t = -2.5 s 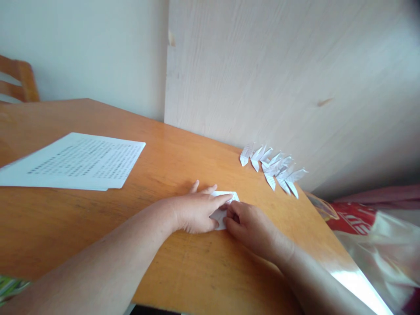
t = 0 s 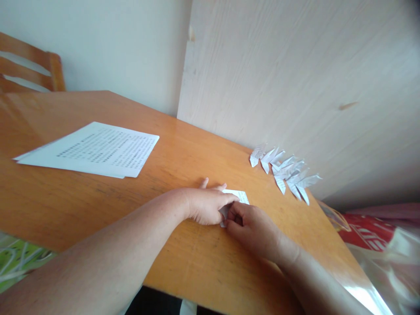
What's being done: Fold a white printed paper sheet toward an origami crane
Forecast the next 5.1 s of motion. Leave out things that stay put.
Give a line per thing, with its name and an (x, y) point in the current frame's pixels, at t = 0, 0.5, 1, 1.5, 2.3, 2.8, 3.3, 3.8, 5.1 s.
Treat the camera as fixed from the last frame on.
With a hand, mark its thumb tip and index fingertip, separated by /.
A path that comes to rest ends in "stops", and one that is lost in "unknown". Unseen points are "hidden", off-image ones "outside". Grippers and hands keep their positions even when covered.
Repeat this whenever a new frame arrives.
folded white printed paper: (232, 205) (231, 206) (231, 206) (232, 206) (237, 210) (237, 212) (242, 216) (238, 212) (237, 212)
left hand: (222, 221)/(241, 206) (224, 224)/(242, 207) (223, 225)/(242, 205) (219, 223)/(242, 204) (220, 222)/(242, 195) (227, 219)/(235, 198) (232, 208)/(246, 207) (231, 204)/(235, 202) (223, 202)/(236, 208)
right hand: (232, 223)/(233, 226) (232, 224)/(233, 227) (232, 223)/(233, 226) (230, 224)/(232, 227) (258, 198)/(262, 206) (263, 198)/(265, 201) (265, 197)/(265, 200) (267, 198)/(266, 199) (252, 218)/(256, 216)

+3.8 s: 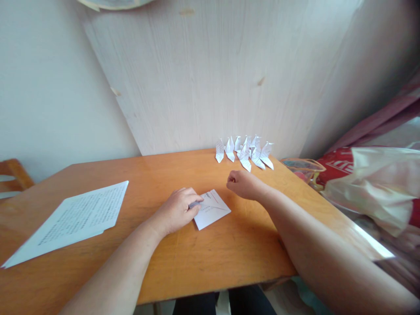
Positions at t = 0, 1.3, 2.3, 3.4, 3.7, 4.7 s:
left hand: (200, 206)/(205, 202) (193, 208)/(206, 207) (189, 218)/(203, 204) unknown
right hand: (231, 185)/(231, 186) (225, 207)/(228, 204) (218, 226)/(213, 211) (221, 204)/(219, 206) (225, 204)/(220, 206) (232, 209)/(230, 214)

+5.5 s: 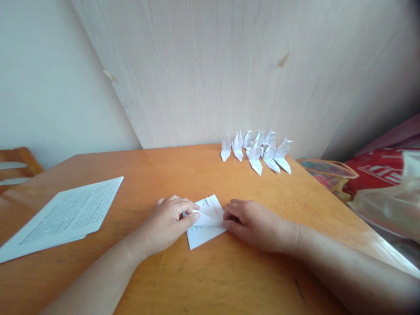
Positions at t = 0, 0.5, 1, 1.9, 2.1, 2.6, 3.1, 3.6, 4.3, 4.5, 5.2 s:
right hand: (230, 224)/(232, 228) (232, 228)/(230, 231) (229, 223)/(231, 228) (242, 222)/(238, 229) (243, 231)/(244, 239) (242, 262)/(241, 265) (240, 247)/(233, 246) (237, 227)/(235, 235) (232, 230)/(235, 236) (231, 230)/(235, 236) (232, 228)/(234, 233)

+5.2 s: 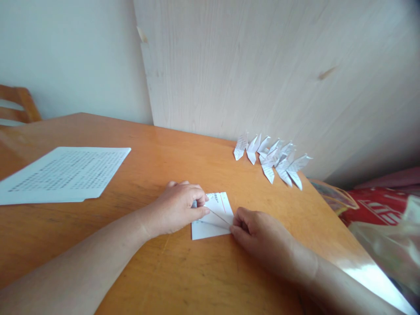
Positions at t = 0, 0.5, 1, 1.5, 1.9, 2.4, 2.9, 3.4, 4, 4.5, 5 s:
left hand: (207, 209)/(201, 209) (207, 209)/(201, 210) (202, 207)/(201, 210) (201, 207)/(201, 209) (201, 208)/(202, 205) (199, 208)/(206, 204) (197, 207)/(204, 211) (227, 225)/(205, 211) (217, 221)/(205, 210) (210, 216)/(203, 208) (201, 210)/(200, 206)

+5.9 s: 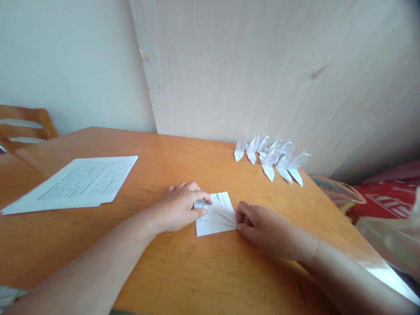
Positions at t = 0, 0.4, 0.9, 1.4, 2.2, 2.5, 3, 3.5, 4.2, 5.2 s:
right hand: (247, 227)/(243, 228) (238, 219)/(229, 219) (224, 234)/(218, 236) (217, 228)/(212, 229) (213, 226)/(205, 225) (211, 226)/(203, 224) (210, 226)/(201, 222) (211, 226)/(199, 222) (209, 227)/(199, 222) (210, 225)/(204, 219)

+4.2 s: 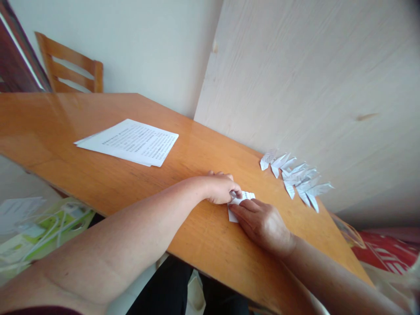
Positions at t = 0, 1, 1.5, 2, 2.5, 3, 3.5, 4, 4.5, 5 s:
right hand: (239, 215)/(230, 209) (240, 214)/(233, 207) (248, 216)/(232, 211) (253, 214)/(236, 211) (268, 223)/(248, 219) (274, 229)/(252, 222) (275, 232)/(255, 223) (283, 237)/(262, 228) (286, 240)/(266, 231) (281, 216)/(269, 213)

